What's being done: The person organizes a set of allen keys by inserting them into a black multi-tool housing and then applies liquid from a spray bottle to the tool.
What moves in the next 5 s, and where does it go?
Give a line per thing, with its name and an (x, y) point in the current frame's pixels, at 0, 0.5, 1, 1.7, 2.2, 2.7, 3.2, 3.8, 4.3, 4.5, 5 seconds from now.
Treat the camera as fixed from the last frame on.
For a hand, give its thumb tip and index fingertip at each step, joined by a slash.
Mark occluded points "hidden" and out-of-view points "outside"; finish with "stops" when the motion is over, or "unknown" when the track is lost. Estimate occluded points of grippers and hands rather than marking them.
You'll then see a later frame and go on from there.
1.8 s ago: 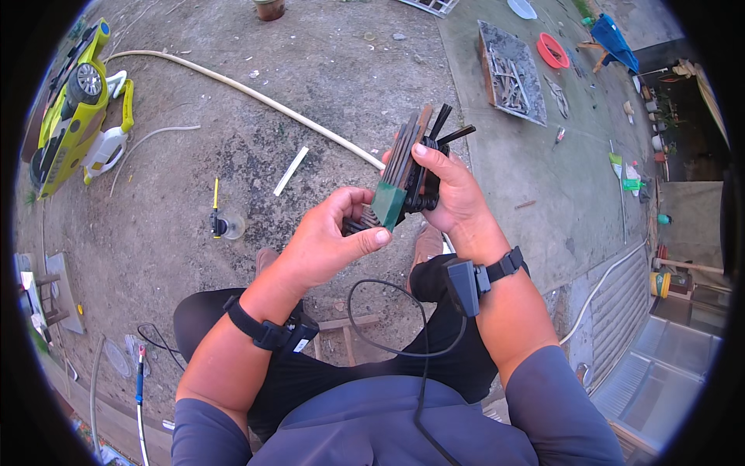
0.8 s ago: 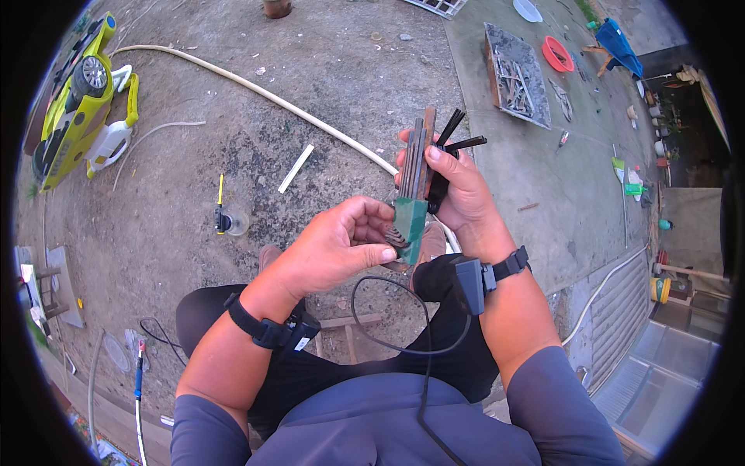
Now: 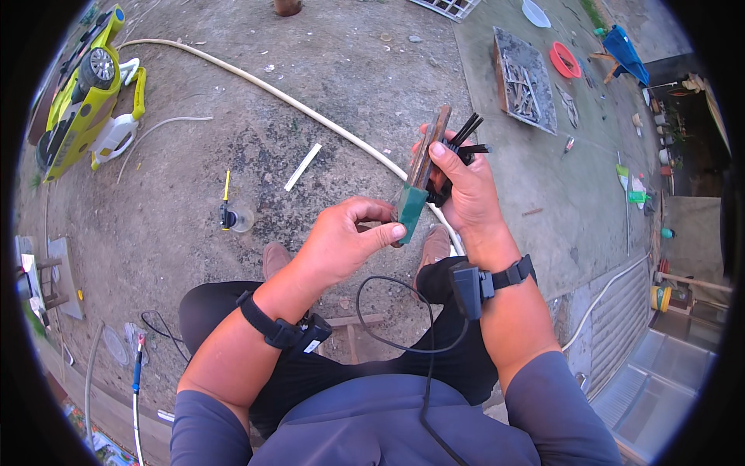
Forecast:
allen key set in green holder: (412, 204) (410, 202) (409, 195) (342, 154) (384, 249) (364, 223) (361, 215) (359, 208) (354, 198) (358, 201) (364, 211)
black folding multi-tool: (446, 175) (444, 174) (444, 174) (441, 190) (458, 184) (437, 169) (423, 166) (420, 176) (415, 196) (410, 202) (411, 205)
left hand: (402, 230)/(394, 222) (398, 225)/(390, 218) (393, 225)/(373, 201) (338, 170)/(331, 155) (390, 270)/(388, 247) (367, 201)/(377, 204) (368, 203)/(371, 195) (371, 202)/(370, 190) (371, 204)/(362, 186) (379, 211)/(369, 188) (379, 224)/(356, 192)
right hand: (435, 145)/(430, 130) (433, 145)/(434, 129) (442, 140)/(440, 128) (447, 143)/(426, 159) (482, 133)/(451, 143) (469, 145)/(439, 128) (433, 142)/(434, 134) (429, 146)/(423, 139) (407, 172)/(400, 160) (392, 184)/(386, 165) (383, 215)/(380, 154)

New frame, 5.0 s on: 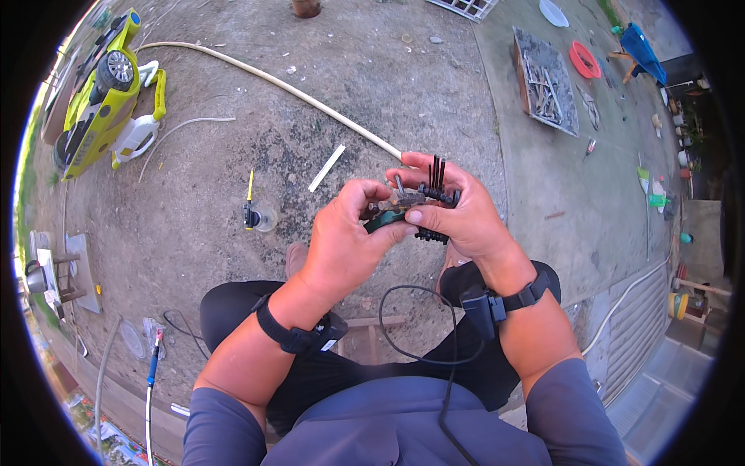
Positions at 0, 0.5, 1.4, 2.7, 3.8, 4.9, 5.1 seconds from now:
allen key set in green holder: (389, 213) (391, 211) (390, 221) (393, 240) (378, 199) (371, 200) (372, 199)
black folding multi-tool: (436, 209) (439, 206) (447, 211) (453, 218) (444, 198) (428, 178) (427, 177)
left hand: (403, 226)/(382, 194) (409, 228)/(377, 196) (388, 235)/(388, 197) (382, 209)/(389, 199) (403, 229)/(370, 196) (386, 204)/(378, 204) (389, 204)/(377, 206)
right hand: (408, 218)/(405, 157) (415, 215)/(407, 167) (426, 222)/(422, 208) (428, 239)/(422, 223) (452, 157)/(434, 154) (453, 147)/(447, 149) (448, 153)/(450, 148)

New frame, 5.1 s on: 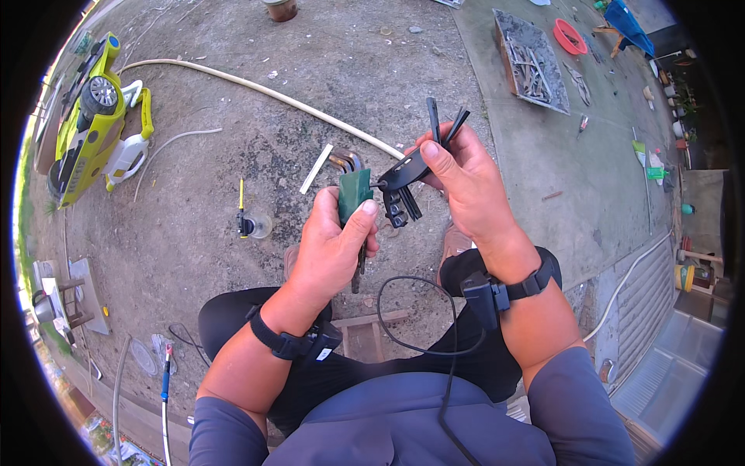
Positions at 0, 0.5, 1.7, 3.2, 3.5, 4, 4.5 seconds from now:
allen key set in green holder: (355, 197) (354, 203) (362, 204) (377, 217) (375, 215) (365, 208) (385, 228)
black folding multi-tool: (409, 169) (411, 173) (414, 181) (428, 181) (428, 177) (434, 175) (423, 194)
left hand: (372, 201)/(362, 203) (378, 209)/(363, 200) (384, 207)/(375, 218) (405, 228)/(375, 216) (399, 216)/(390, 225) (387, 210)/(380, 223) (411, 252)/(381, 214)
right hand: (426, 143)/(430, 137) (410, 163)/(424, 145) (409, 166)/(406, 168) (435, 137)/(416, 163) (422, 155)/(416, 164) (434, 144)/(421, 160) (422, 147)/(405, 189)

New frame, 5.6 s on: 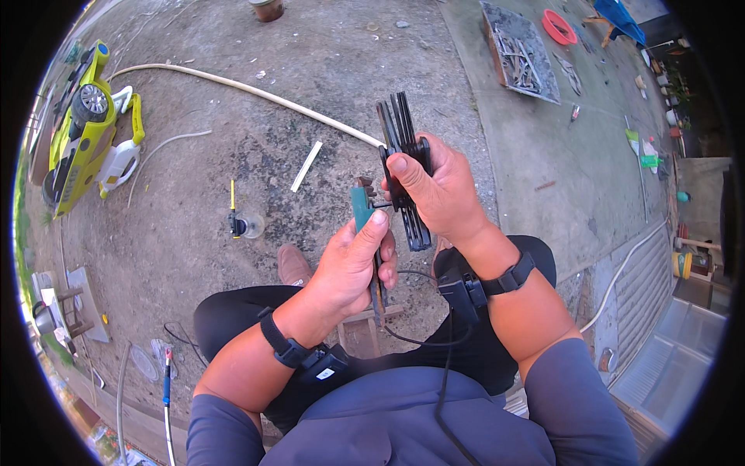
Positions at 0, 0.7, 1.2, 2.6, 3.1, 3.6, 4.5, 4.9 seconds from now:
allen key set in green holder: (363, 210) (331, 194) (339, 195) (338, 200) (335, 196) (333, 192) (342, 208) (344, 208)
black folding multi-tool: (406, 175) (410, 170) (402, 202) (394, 192) (391, 191) (392, 188) (415, 168) (414, 173)
left hand: (378, 208)/(383, 231) (353, 190)/(350, 207) (373, 209)/(339, 181) (362, 200)/(369, 213) (342, 189)/(370, 209) (341, 187)/(360, 211) (352, 216)/(329, 204) (406, 219)/(404, 198)
right hand: (392, 155)/(396, 162) (410, 131)/(396, 153) (401, 151)/(385, 189) (389, 172)/(392, 187) (385, 175)/(399, 181) (384, 173)/(398, 180) (439, 128)/(413, 144) (441, 130)/(409, 145)

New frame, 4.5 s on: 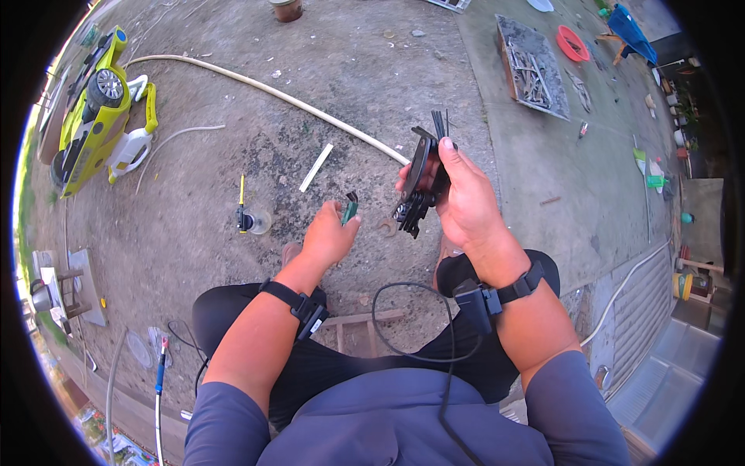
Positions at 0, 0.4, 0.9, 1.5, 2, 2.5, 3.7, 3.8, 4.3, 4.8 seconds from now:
black folding multi-tool: (424, 175) (422, 180) (412, 174) (420, 180) (418, 195) (410, 201) (404, 159) (401, 156) (409, 166) (403, 164)
left hand: (359, 219)/(336, 206) (412, 224)/(411, 204) (410, 231)/(411, 212) (387, 206)/(385, 179) (393, 211)/(385, 187) (388, 201)/(374, 186) (361, 191)/(370, 187) (363, 194)/(375, 191) (382, 212)/(393, 212) (380, 208)/(393, 209)
right hand: (448, 138)/(422, 152) (451, 140)/(419, 153) (417, 153)/(408, 150) (453, 136)/(410, 162) (432, 148)/(389, 165) (426, 152)/(392, 164) (432, 149)/(418, 136) (427, 155)/(416, 137) (414, 157)/(416, 147) (405, 167)/(407, 153)

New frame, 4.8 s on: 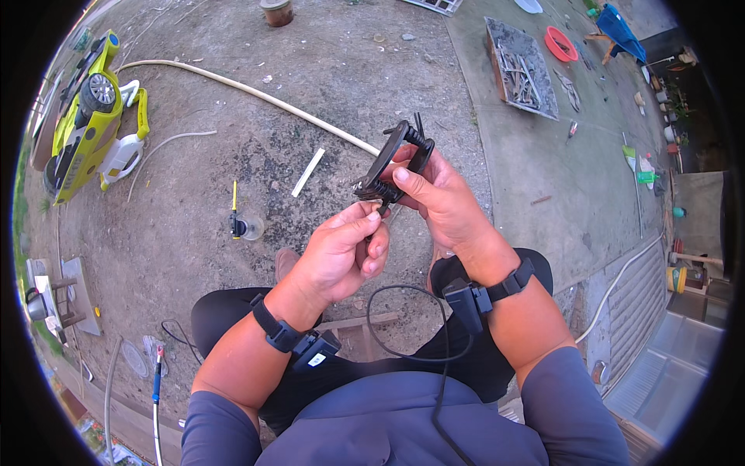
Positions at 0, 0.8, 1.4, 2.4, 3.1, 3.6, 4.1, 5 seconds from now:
black folding multi-tool: (396, 167) (404, 159) (401, 167) (410, 184) (411, 188) (394, 203) stops
left hand: (374, 211)/(387, 212) (373, 206)/(381, 206) (370, 206)/(369, 192) (379, 214)/(366, 190) (379, 213)/(375, 180) (384, 208)/(357, 165) (372, 198)/(372, 177) (370, 201)/(362, 182)
right hand: (398, 170)/(399, 156) (411, 156)/(409, 150) (428, 145)/(402, 153) (424, 151)/(394, 168) (425, 154)/(388, 165) (407, 168)/(369, 183) (403, 171)/(369, 189) (381, 199)/(391, 188)

